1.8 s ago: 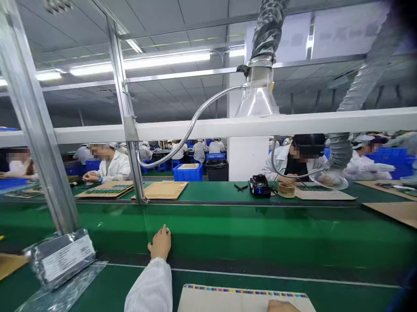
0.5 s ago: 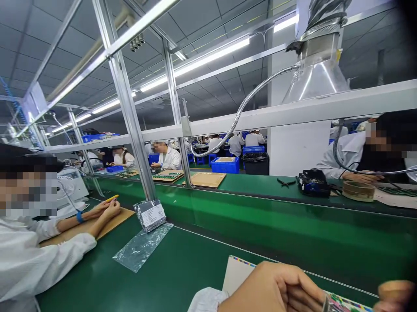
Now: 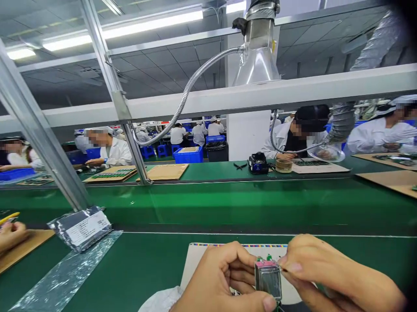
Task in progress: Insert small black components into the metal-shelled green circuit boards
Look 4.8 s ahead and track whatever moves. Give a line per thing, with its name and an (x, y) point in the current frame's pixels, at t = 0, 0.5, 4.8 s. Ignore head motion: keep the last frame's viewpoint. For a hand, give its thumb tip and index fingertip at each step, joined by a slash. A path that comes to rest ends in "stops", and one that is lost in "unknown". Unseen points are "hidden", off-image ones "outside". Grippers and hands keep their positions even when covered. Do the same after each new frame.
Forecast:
left hand: outside/(253, 275) outside/(265, 280) (274, 311)/(275, 286)

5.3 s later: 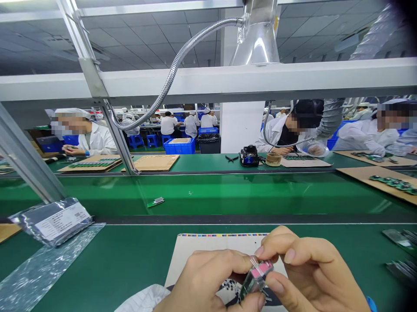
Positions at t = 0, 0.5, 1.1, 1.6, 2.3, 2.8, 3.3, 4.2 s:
green circuit board with metal shell: hidden hidden (273, 225) (305, 235) stops
green circuit board with metal shell: (156, 202) (156, 202) (156, 202) (189, 198) (212, 176) (221, 181) hidden (261, 257)
left hand: (252, 297)/(257, 280) (251, 288)/(253, 265) (205, 201)/(204, 192) (185, 203)/(186, 198) (202, 180)/(203, 177) (208, 187)/(208, 182) (232, 204)/(230, 198) (266, 287)/(262, 260)
right hand: (276, 269)/(289, 266) (267, 275)/(270, 251) (274, 226)/(272, 227) (294, 226)/(299, 225) (245, 260)/(251, 263) (243, 259)/(250, 262) (258, 225)/(250, 235) (289, 252)/(315, 276)

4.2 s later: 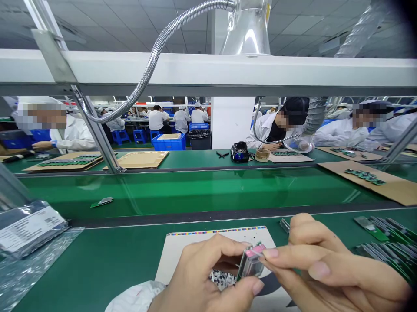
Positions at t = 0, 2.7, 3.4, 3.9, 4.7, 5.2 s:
green circuit board with metal shell: (251, 264) (248, 266) (247, 266) (248, 267) (243, 267) (254, 219)
left hand: (255, 288)/(251, 260) (255, 286)/(249, 261) (254, 285)/(252, 265) (254, 284)/(253, 267) (251, 273)/(259, 263) (235, 233)/(233, 208)
right hand: (278, 253)/(304, 278) (270, 251)/(312, 286) (265, 248)/(303, 274) (267, 272)/(295, 262) (270, 259)/(282, 254) (261, 216)/(258, 214)

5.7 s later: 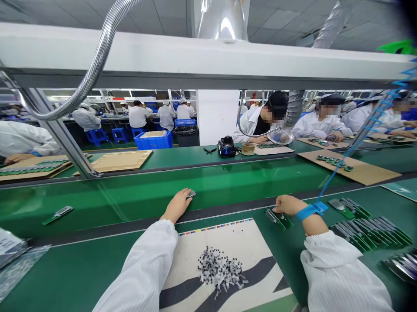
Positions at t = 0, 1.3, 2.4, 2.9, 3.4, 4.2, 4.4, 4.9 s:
green circuit board with metal shell: (191, 194) (185, 188) (192, 193) (217, 217) (224, 240) (227, 240) stops
left hand: (191, 199)/(193, 192) (191, 191)/(187, 183) (199, 196)/(194, 185) (223, 223)/(222, 211) (231, 253)/(230, 238) (231, 254)/(232, 240) stops
right hand: (274, 208)/(277, 208) (221, 255)/(226, 256) (225, 231)/(218, 237) (244, 211)/(239, 215) (243, 224)/(233, 236) (240, 225)/(241, 256) (238, 226)/(251, 248) (237, 236)/(254, 223)

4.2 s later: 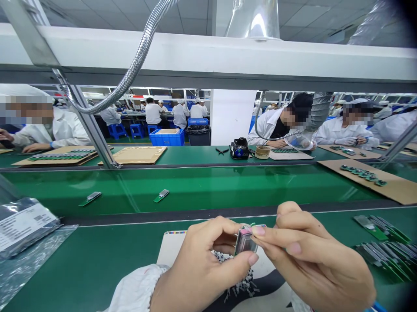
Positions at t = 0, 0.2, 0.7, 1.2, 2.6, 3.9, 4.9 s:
green circuit board with metal shell: (246, 243) (245, 243) (247, 242) (246, 241) (298, 227) hidden hidden
green circuit board with metal shell: (162, 195) (162, 195) (162, 195) (162, 195) (201, 177) (256, 227) (259, 240)
left hand: (252, 258)/(254, 244) (252, 258)/(255, 243) (252, 256)/(255, 243) (251, 253)/(254, 244) (203, 177)/(204, 176) (257, 245)/(262, 225) (261, 262)/(271, 235)
right hand: (267, 229)/(269, 262) (264, 230)/(282, 255) (267, 240)/(287, 229) (262, 234)/(281, 226) (231, 252)/(235, 250) (280, 220)/(273, 229) (290, 251)/(307, 253)

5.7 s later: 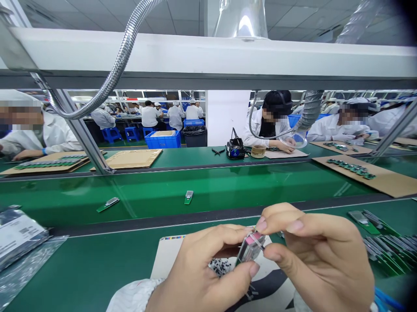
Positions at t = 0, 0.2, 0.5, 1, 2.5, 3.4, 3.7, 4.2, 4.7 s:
green circuit board with metal shell: (250, 248) (248, 247) (248, 236) (278, 235) (289, 230) hidden hidden hidden hidden
green circuit board with metal shell: (188, 197) (188, 197) (188, 197) hidden (205, 186) (238, 255) (251, 276) (257, 279) hidden
left hand: (253, 266)/(264, 241) (252, 261)/(263, 243) (255, 251)/(248, 220) (213, 200)/(214, 192) (202, 182)/(207, 181) (238, 258)/(241, 229) (252, 285)/(255, 249) (254, 293)/(263, 255) (251, 293)/(264, 255)
right hand: (277, 247)/(298, 233) (270, 239)/(286, 232) (257, 228)/(252, 219) (263, 220)/(267, 219) (240, 265)/(235, 264) (276, 237)/(276, 245) (297, 268)/(283, 276) (277, 250)/(299, 286) (273, 257)/(300, 297)

